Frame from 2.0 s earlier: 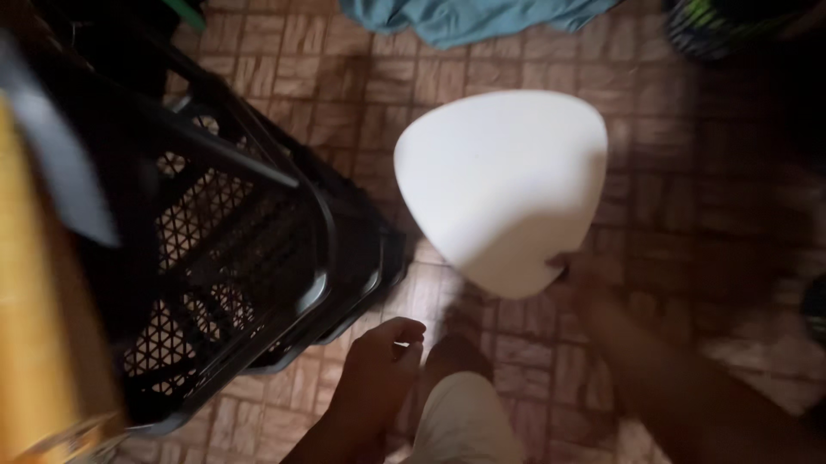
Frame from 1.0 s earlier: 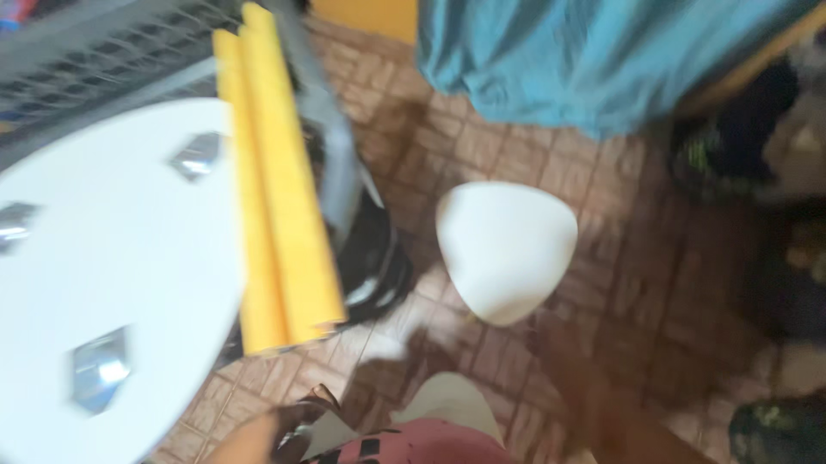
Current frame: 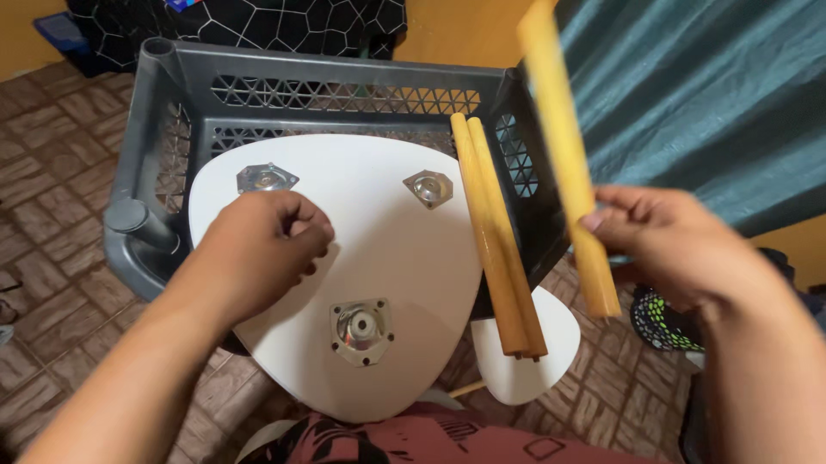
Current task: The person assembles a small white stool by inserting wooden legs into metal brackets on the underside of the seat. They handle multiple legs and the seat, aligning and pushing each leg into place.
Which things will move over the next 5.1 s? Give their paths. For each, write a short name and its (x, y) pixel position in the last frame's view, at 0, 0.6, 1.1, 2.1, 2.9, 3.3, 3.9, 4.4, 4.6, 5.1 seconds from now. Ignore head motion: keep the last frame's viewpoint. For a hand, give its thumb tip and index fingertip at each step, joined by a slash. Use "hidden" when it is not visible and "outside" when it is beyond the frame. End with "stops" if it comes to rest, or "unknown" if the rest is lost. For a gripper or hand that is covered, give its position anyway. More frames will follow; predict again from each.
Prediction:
wooden stool leg: (568, 161) (536, 64) (524, 41) (530, 31) (534, 32) (541, 35) (529, 35) (543, 24) (548, 32) (537, 32)
left hand: (330, 232)/(322, 246) (453, 179)/(449, 143) (486, 187)/(469, 155) (482, 179)/(475, 153) (489, 176)/(480, 153) (496, 179)/(476, 147) (480, 181)/(474, 153) (468, 180)/(459, 139) (446, 180)/(455, 139) (460, 175)/(460, 146)
right hand: (583, 213)/(565, 206) (507, 125)/(510, 99) (493, 127)/(512, 106) (503, 127)/(506, 97) (509, 122)/(499, 83) (513, 117)/(513, 75) (500, 117)/(511, 86) (507, 118)/(514, 83) (517, 111)/(523, 78) (504, 118)/(515, 90)

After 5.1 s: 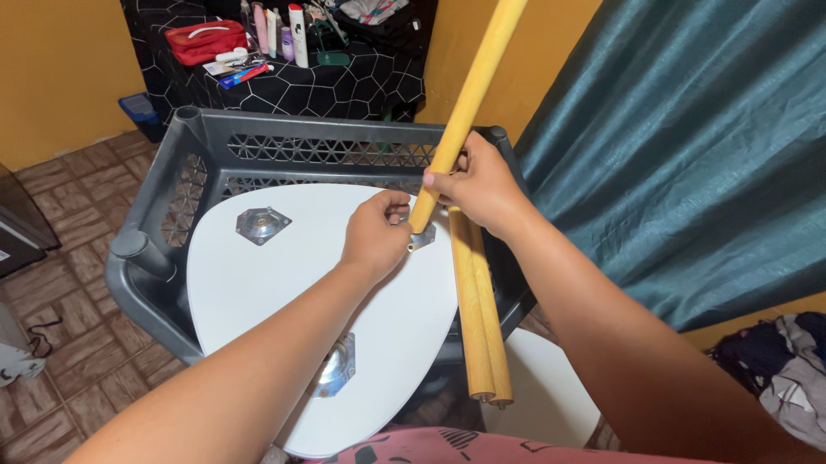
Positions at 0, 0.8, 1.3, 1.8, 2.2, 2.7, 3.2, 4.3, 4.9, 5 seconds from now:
left hand: (404, 227)/(405, 201) (424, 228)/(412, 210) (424, 227)/(415, 206) (424, 221)/(420, 199) (423, 224)/(415, 204) (422, 225)/(416, 204) (422, 221)/(419, 201) (425, 233)/(407, 206) stops
right hand: (425, 176)/(437, 153) (418, 175)/(438, 161) (419, 176)/(438, 158) (423, 171)/(436, 150) (422, 172)/(438, 158) (420, 173)/(432, 160) (422, 172)/(432, 158) (421, 177)/(432, 167) (420, 178)/(428, 173) (423, 190)/(441, 174)

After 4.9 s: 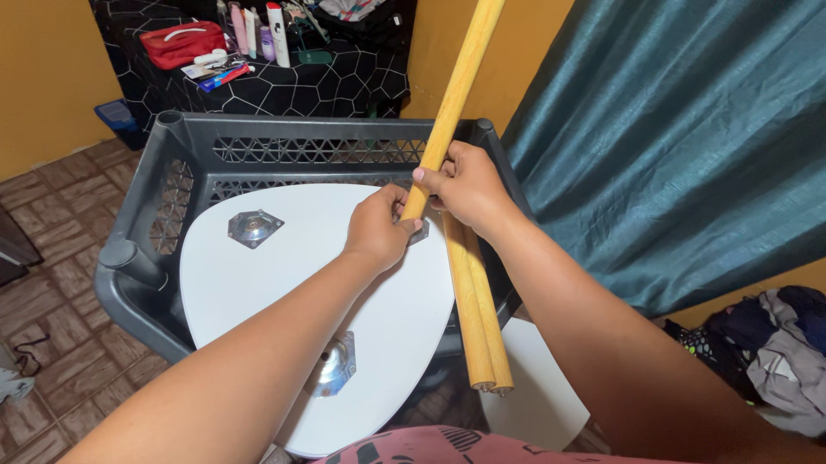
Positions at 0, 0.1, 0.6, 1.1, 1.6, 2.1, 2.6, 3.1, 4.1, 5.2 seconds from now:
wooden stool leg: (454, 98) (455, 99) (493, 71) stops
wooden stool leg: (484, 284) (484, 284) (484, 284) (481, 281) (559, 237) (496, 143) (278, 82) (264, 73) (252, 57) (246, 49)
left hand: (419, 225)/(408, 208) (419, 226)/(409, 209) (473, 284)/(452, 258) (467, 287)/(445, 253) (466, 294)/(449, 250) (348, 210)/(358, 197) (287, 122)/(277, 99) (287, 129)/(272, 114) (287, 138)/(269, 112) (288, 140)/(268, 122)
right hand: (416, 173)/(424, 167) (419, 185)/(437, 168) (490, 306)/(510, 298) (483, 342)/(501, 301) (596, 269)/(547, 258) (490, 190)/(481, 123) (286, 159)/(275, 127) (278, 168)/(273, 142) (281, 194)/(276, 174) (274, 198)/(291, 182)

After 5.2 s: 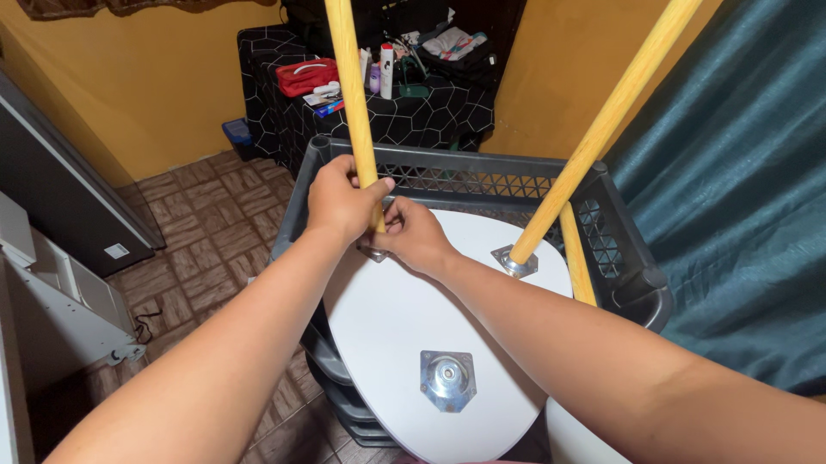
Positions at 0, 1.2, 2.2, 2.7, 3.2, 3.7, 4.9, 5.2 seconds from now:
wooden stool leg: (356, 110) (361, 125) (363, 123) (362, 121) (364, 121) (363, 128) (361, 164) (361, 164)
wooden stool leg: (582, 284) (582, 284) (582, 284) (582, 284) (582, 284) (582, 284) (795, 280) (745, 319)
left hand: (385, 188)/(367, 171) (385, 191)/(362, 174) (381, 189)/(371, 180) (385, 186)/(370, 181) (387, 190)/(369, 186) (391, 192)/(352, 174) (538, 324)/(541, 315) (389, 341)/(401, 326)
right hand: (368, 239)/(382, 224) (376, 238)/(377, 215) (378, 237)/(375, 230) (377, 238)/(379, 233) (375, 238)/(379, 232) (394, 245)/(400, 214) (689, 335)/(674, 295) (541, 350)/(569, 305)

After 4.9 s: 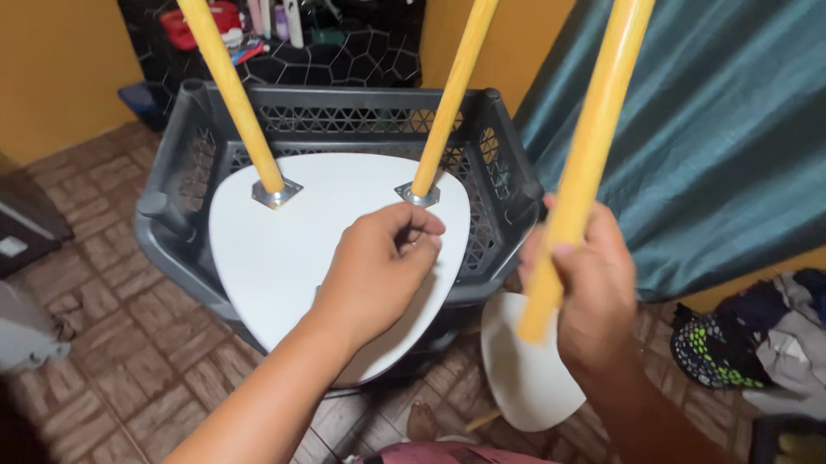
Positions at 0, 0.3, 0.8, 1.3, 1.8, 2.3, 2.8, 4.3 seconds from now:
wooden stool leg: (591, 142) (565, 143) (473, 129) (383, 93) (313, 106) (336, 97) (323, 95) (363, 114)
left hand: (422, 247)/(427, 238) (273, 277)/(288, 262) (310, 322)/(290, 256) (325, 320)/(327, 277) (342, 318)/(314, 271) (332, 330)/(315, 276) (370, 321)/(293, 318) (335, 323)/(314, 292)
right hand: (550, 239)/(542, 204) (410, 265)/(437, 218) (322, 309)/(327, 264) (347, 330)/(324, 281) (364, 331)/(328, 288) (354, 333)/(333, 287) (360, 333)/(333, 309) (344, 344)/(313, 303)

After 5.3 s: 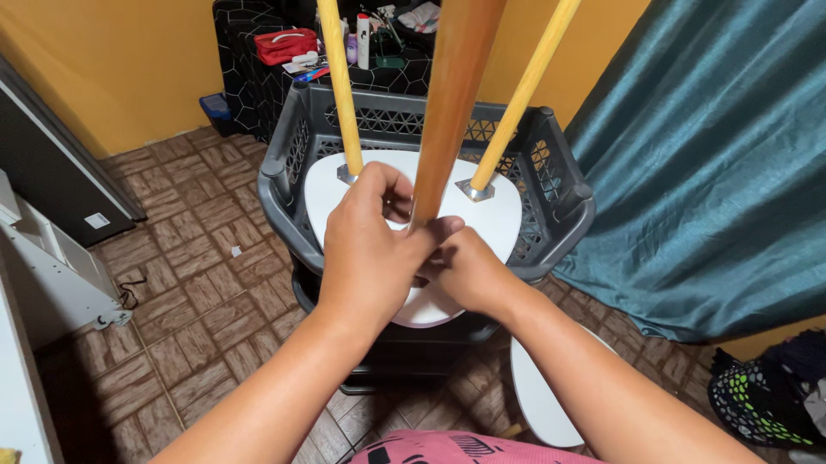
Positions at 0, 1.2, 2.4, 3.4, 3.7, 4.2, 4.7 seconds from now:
wooden stool leg: (453, 90) (412, 89) (418, 90) (476, 89) (459, 92) (445, 89) (455, 92)
left hand: (455, 216)/(407, 201) (430, 202)/(418, 174) (444, 216)/(420, 178) (439, 217)/(432, 185) (451, 224)/(424, 183) (434, 214)/(430, 173) (448, 220)/(434, 158)
right hand: (415, 270)/(401, 243) (422, 263)/(408, 232) (415, 266)/(414, 231) (412, 269)/(405, 239) (414, 263)/(414, 239) (416, 271)/(407, 242) (411, 270)/(416, 252)

